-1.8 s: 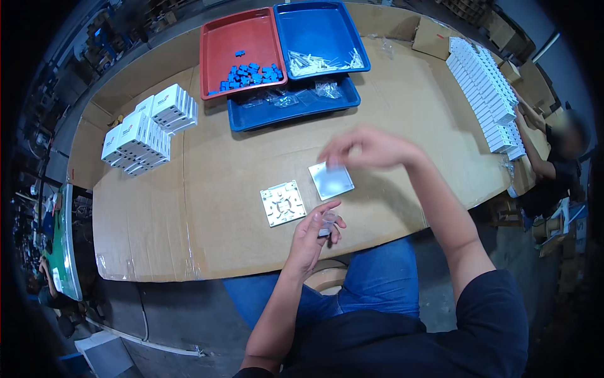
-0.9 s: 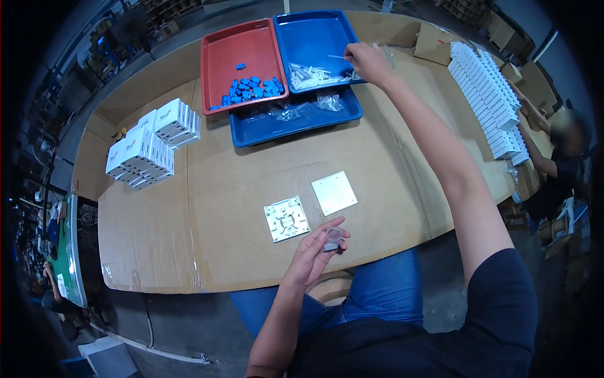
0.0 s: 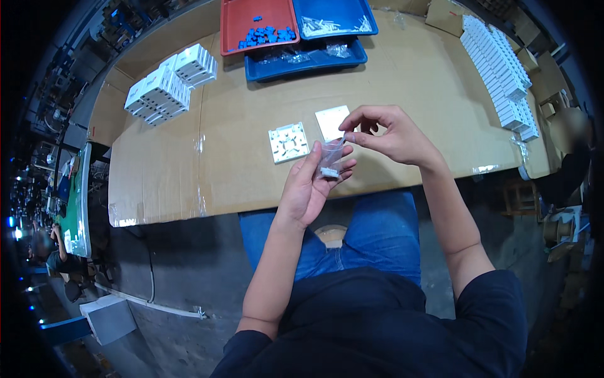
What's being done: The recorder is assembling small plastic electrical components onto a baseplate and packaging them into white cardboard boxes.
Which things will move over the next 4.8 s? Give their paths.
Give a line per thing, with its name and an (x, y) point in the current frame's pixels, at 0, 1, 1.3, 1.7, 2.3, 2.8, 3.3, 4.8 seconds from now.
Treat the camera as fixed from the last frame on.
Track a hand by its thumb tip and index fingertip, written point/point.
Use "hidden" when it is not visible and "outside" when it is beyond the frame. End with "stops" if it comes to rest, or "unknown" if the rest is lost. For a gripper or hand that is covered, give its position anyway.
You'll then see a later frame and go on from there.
small clear plastic parts bag: (330, 160) (341, 173) (341, 175) (345, 180) (344, 168) (342, 145) (328, 127) (310, 103)
left hand: (311, 143)/(338, 142) (341, 171)/(355, 171) (332, 174)/(333, 166) (331, 172)/(330, 163) (330, 164)/(330, 156) (327, 140)/(325, 133) (323, 122)/(318, 116) (293, 97)/(305, 97)
right hand: (352, 136)/(347, 131) (355, 173)/(352, 163) (350, 175)/(348, 152) (356, 177)/(355, 167) (358, 164)/(359, 155) (354, 140)/(355, 134) (335, 122)/(335, 116) (321, 100)/(321, 97)

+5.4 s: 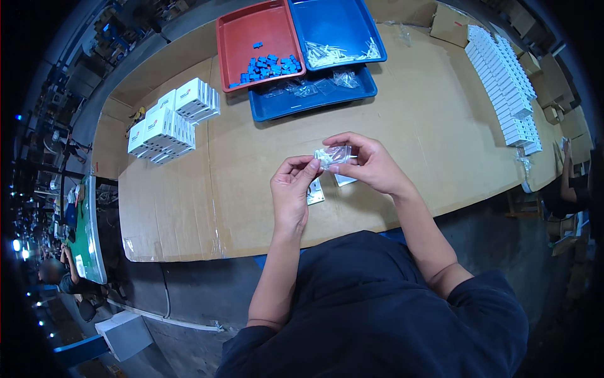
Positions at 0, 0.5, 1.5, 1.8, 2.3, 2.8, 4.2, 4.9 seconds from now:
small clear plastic parts bag: (333, 157) (334, 157) (322, 162) (323, 164) (316, 168) (310, 174) (303, 190) (304, 190)
left hand: (313, 161)/(312, 156) (320, 163)/(319, 159) (314, 169)/(298, 153) (319, 173)/(301, 151) (311, 170)/(301, 154) (306, 174)/(301, 161) (296, 196)/(295, 191) (301, 207)/(299, 193)
right hand: (334, 165)/(326, 145) (332, 164)/(328, 148) (329, 164)/(328, 144) (329, 168)/(325, 150) (329, 164)/(323, 150) (324, 170)/(320, 170) (315, 191)/(314, 185) (318, 191)/(314, 186)

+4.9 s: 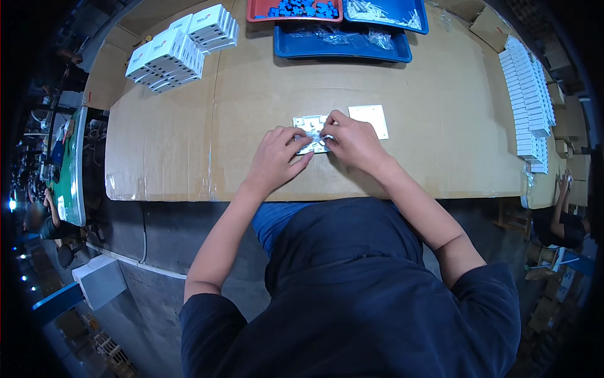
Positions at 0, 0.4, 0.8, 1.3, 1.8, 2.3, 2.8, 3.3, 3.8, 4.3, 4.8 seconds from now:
small blue plastic connector: hidden hidden hidden hidden hidden (294, 4) outside outside (328, 8) (331, 12) (331, 17)
left hand: (309, 156)/(310, 140) (312, 154)/(312, 136) (312, 157)/(312, 136) (315, 162)/(314, 144) (319, 162)/(307, 124) stops
right hand: (330, 142)/(327, 136) (328, 141)/(325, 137) (329, 141)/(325, 138) (337, 147)/(333, 143) (322, 60)/(319, 54) (295, 8)/(295, 1) outside outside (336, 18)/outside (334, 25)/(329, 1) (333, 31)/(329, 7)

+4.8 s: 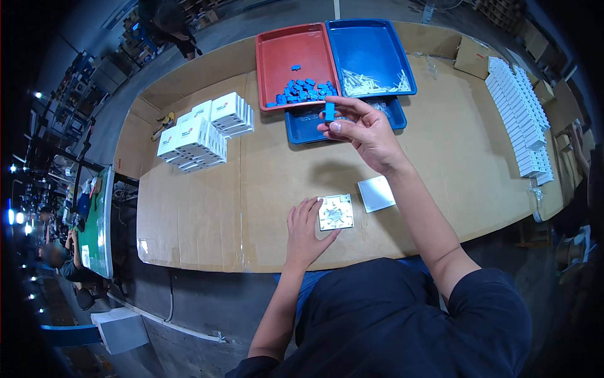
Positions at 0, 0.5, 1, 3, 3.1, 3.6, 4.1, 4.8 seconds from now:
small clear plastic parts bag: (334, 214) (334, 214) hidden (325, 206) (322, 209) (326, 213) (335, 217) (338, 218)
white square plastic baseplate: (335, 212) (335, 212) (335, 212) (325, 204) (321, 207) (328, 216) (336, 220) (339, 220)
white square plastic cover: (377, 193) (377, 193) (377, 193) (370, 203) (369, 203) (385, 184) (395, 166) (389, 169)
small blue plastic connector: (329, 112) (332, 181) (325, 201) (317, 190) (317, 196) (345, 220) (352, 226) (354, 228)
left hand: (337, 230)/(321, 202) (337, 227)/(316, 196) (340, 229)/(316, 197) (335, 222)/(309, 194) (331, 219)/(301, 193) (298, 204)/(331, 195) (311, 206)/(347, 200) (315, 205)/(349, 202)
right hand: (333, 126)/(327, 101) (335, 190)/(333, 175) (330, 206)/(326, 196) (374, 201)/(370, 196) (372, 196)/(371, 189) (401, 177)/(377, 164) (420, 154)/(387, 144) (413, 156)/(380, 149)

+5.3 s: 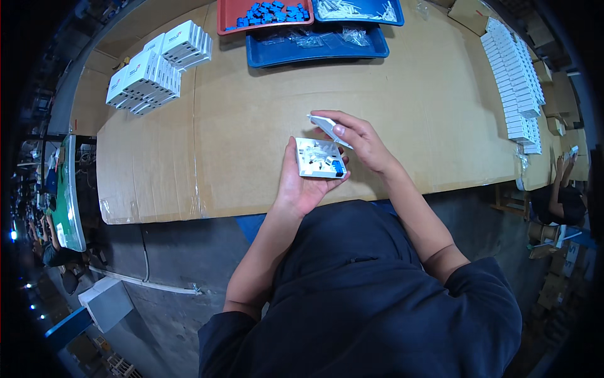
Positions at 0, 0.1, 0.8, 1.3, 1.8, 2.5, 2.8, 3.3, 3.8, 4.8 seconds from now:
white square plastic baseplate: (320, 158) (321, 158) (323, 158) (320, 155) (320, 154) (320, 158) (307, 168) (317, 193) (323, 168) (328, 171)
white square plastic cover: (329, 130) (326, 132) (320, 136) (320, 138) (320, 142) (319, 147) (324, 163) (330, 189) (348, 128) (327, 155)
small blue plastic connector: (338, 166) (339, 166) (340, 165) (338, 158) (336, 158) (335, 160) (337, 164) (340, 172) (345, 182) (349, 179)
right hand: (334, 127)/(316, 114) (331, 132)/(312, 120) (325, 143)/(308, 130) (316, 137)/(306, 137) (310, 133)/(313, 145) (306, 138)/(316, 151) (321, 186)/(306, 141) (333, 231)/(312, 170) (374, 123)/(327, 104) (331, 154)/(311, 141)

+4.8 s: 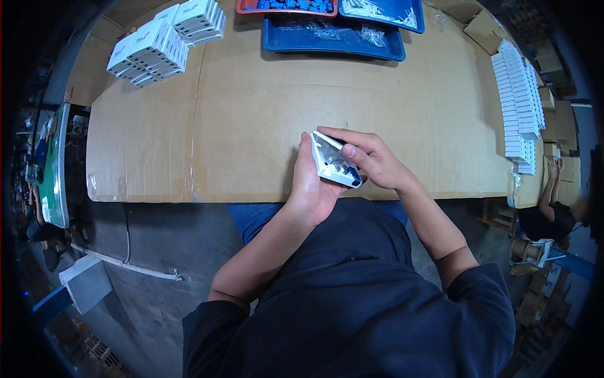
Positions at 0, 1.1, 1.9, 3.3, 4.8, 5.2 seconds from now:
white square plastic baseplate: (333, 165) (332, 171) (331, 186) (338, 128) (344, 158) (345, 157)
white square plastic cover: (337, 148) (337, 158) (346, 183) (334, 145) (345, 170) (346, 169)
left hand: (304, 135)/(342, 134) (308, 140)/(342, 140) (311, 143)/(349, 138) (297, 143)/(289, 110) (336, 181)/(334, 148) (338, 180)/(335, 145)
right hand: (343, 148)/(321, 133) (337, 164)/(320, 143) (346, 220)/(330, 154) (353, 162)/(357, 125) (352, 182)/(352, 150) (354, 176)/(354, 147)

